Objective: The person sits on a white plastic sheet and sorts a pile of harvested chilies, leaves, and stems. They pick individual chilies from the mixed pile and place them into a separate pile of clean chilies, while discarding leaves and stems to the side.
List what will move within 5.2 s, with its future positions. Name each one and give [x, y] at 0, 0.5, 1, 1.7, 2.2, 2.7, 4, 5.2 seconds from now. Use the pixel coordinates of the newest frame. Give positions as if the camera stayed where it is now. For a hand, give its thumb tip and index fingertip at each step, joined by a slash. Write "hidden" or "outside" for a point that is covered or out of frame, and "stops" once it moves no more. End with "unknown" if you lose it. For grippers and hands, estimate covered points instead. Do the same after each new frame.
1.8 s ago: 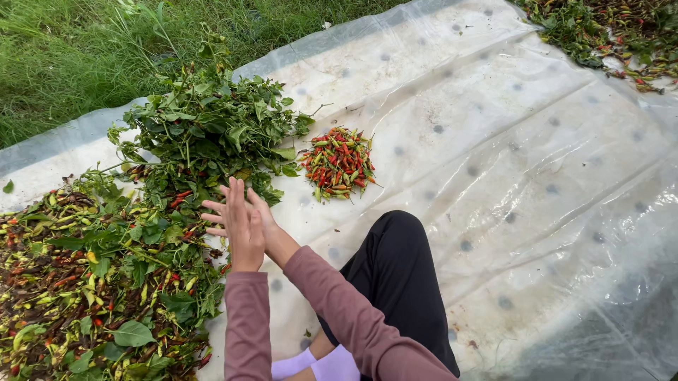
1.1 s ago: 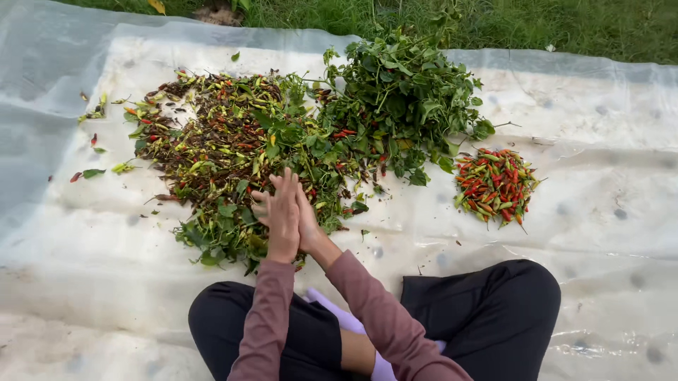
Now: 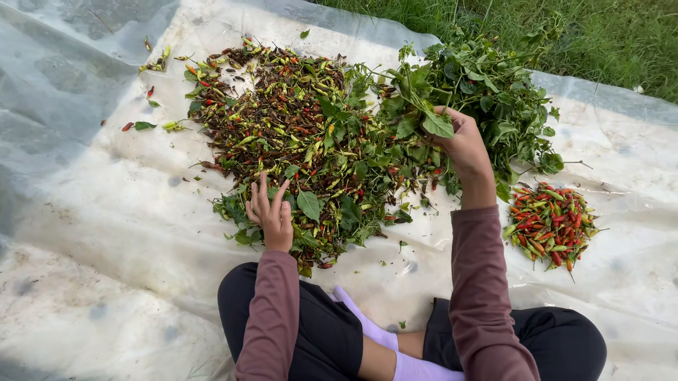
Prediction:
leafy green chili sprig: [420, 106] [368, 186] [368, 190] [358, 181] [348, 182] [348, 170] [347, 173] [365, 175]
left hand: [285, 201]/[289, 181] [346, 205]/[335, 189] [338, 207]/[333, 199] [347, 200]/[330, 181] [367, 206]/[312, 180] [334, 188]/[311, 182] [329, 196]/[313, 180] [355, 201]/[350, 180]
right hand: [421, 128]/[424, 114] [384, 205]/[381, 188] [387, 205]/[385, 189] [370, 212]/[370, 169] [370, 227]/[367, 171] [356, 200]/[361, 182] [391, 186]/[366, 178] [382, 192]/[374, 181]

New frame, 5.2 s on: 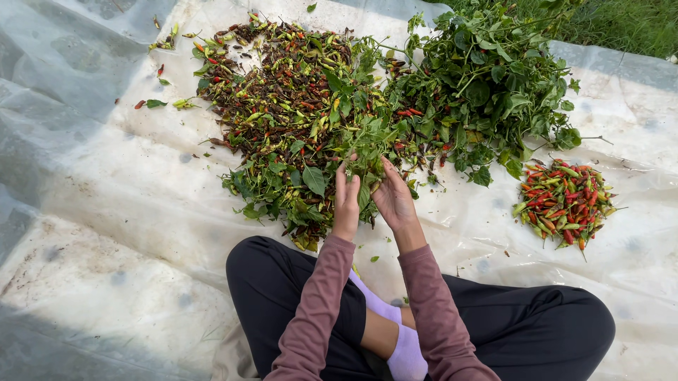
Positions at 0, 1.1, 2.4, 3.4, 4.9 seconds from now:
leafy green chili sprig: [369, 150] [492, 161] hidden hidden hidden
small pale green chili: hidden hidden hidden [372, 221] [471, 203]
left hand: [358, 175]/[353, 154] [430, 196]/[423, 173] [352, 252]/[348, 250] [368, 223]/[370, 216] [363, 215]/[372, 207]
right hand: [386, 168]/[379, 157] [484, 172]/[492, 168] [425, 240]/[423, 219] [383, 229]/[380, 207] [465, 211]/[474, 200]

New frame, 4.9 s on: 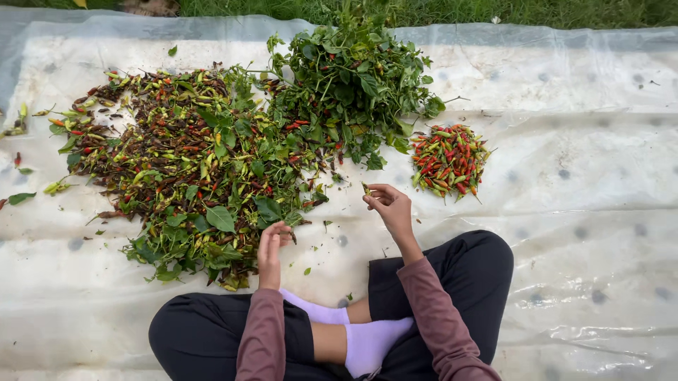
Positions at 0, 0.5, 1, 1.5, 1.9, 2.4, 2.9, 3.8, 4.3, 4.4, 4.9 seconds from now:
small pale green chili: [367, 189] [494, 157] hidden hidden hidden hidden hidden hidden hidden hidden hidden
bunch of dark green leaves and stems: hidden hidden hidden hidden [278, 162] [277, 162] [289, 132] [245, 192] [238, 178] [244, 173] [273, 154]
left hand: [275, 235]/[283, 224] [413, 230]/[423, 224] [361, 240]/[370, 232] [300, 244]/[302, 222] [237, 232]/[236, 216] [210, 228]/[212, 213] [221, 223]/[227, 206] [224, 201]/[221, 197] [220, 173]/[218, 165] [230, 168]/[230, 160] [260, 159]/[258, 153]
right hand: [363, 199]/[368, 186] [490, 159]/[499, 158] [505, 168]/[502, 163] [361, 211]/[344, 192] [313, 192]/[310, 177] [281, 175]/[285, 156] [303, 119]/[303, 117] [284, 178]/[282, 161] [262, 186]/[256, 168] [258, 202]/[255, 158] [299, 192]/[296, 151]

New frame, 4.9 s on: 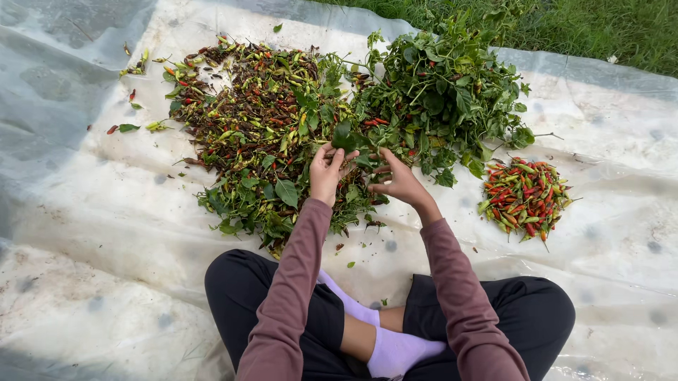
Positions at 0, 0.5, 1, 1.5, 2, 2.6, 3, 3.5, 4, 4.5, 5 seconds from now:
bunch of dark green leaves and stems: [355, 148] [360, 147] [406, 156] [493, 167] [543, 105] hidden hidden hidden hidden hidden hidden
cluster of red chilies: [376, 122] [376, 122] [376, 122] [376, 122] [376, 122] [376, 122] [376, 122] [371, 127] [372, 149] [383, 157] hidden
left hand: [341, 150]/[340, 144] [348, 162]/[337, 148] [384, 163]/[377, 142] [479, 156]/[489, 146] [384, 165]/[403, 152] [342, 242]/[349, 228] stops
right hand: [368, 191]/[375, 150] [385, 168]/[389, 143] [421, 171]/[424, 165] [490, 181]/[492, 173] [510, 111]/[525, 106] [407, 159]/[403, 144] [425, 187]/[417, 177] [384, 136]/[373, 129] [373, 165]/[375, 148] [391, 172]/[389, 159] [393, 177]/[389, 175]

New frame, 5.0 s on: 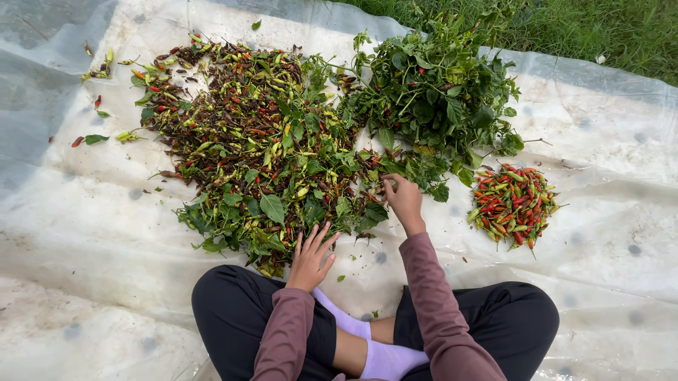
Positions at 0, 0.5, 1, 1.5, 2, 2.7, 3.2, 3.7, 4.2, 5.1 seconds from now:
small leafy sprig with a red chili: [375, 203] [376, 208] [408, 199] [391, 210] [384, 214] [405, 224] [374, 233] [381, 206] hidden hidden
handful of loose green leaves: [426, 171] [426, 171] [426, 171] [426, 171] [426, 171] [426, 171] [426, 171] [426, 171] [428, 170] [467, 60]
left hand: [336, 253]/[341, 233] [335, 254]/[339, 234] [370, 221]/[371, 209] [384, 208]/[385, 199] [380, 207]/[377, 209] [353, 215]/[361, 209] [365, 230]/[359, 222] [369, 238]/[375, 234] [376, 261]/[381, 250] [377, 263]/[380, 253]
right hand: [386, 183]/[381, 181] [377, 204]/[378, 189] [412, 187]/[413, 180] [399, 210]/[404, 202] [385, 221]/[383, 225] [405, 231]/[408, 225] [371, 239]/[374, 230] [379, 215]/[383, 206] [425, 191]/[427, 183] [443, 84]/[459, 49]

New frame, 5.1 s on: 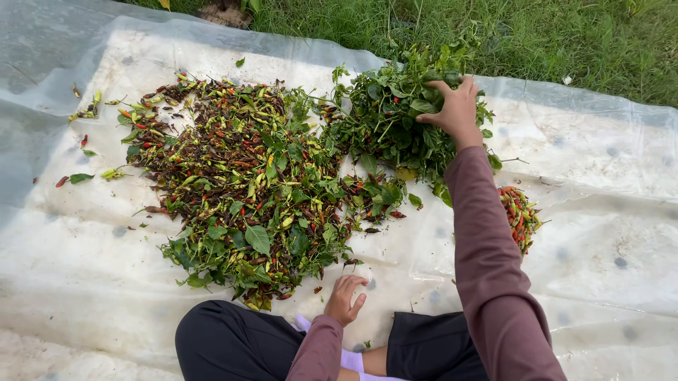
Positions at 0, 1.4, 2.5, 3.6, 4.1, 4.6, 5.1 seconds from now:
handful of loose green leaves: [436, 93] [441, 109] [427, 87] [427, 87] hidden hidden hidden
small green leaf scrap: hidden hidden hidden [369, 186] [447, 50] hidden hidden
right hand: [415, 117]/[427, 84] [445, 115]/[450, 105] [357, 180]/[357, 177] [368, 194]/[371, 190] [416, 95]/[443, 57] [374, 204]/[375, 202] [417, 104]/[472, 57]

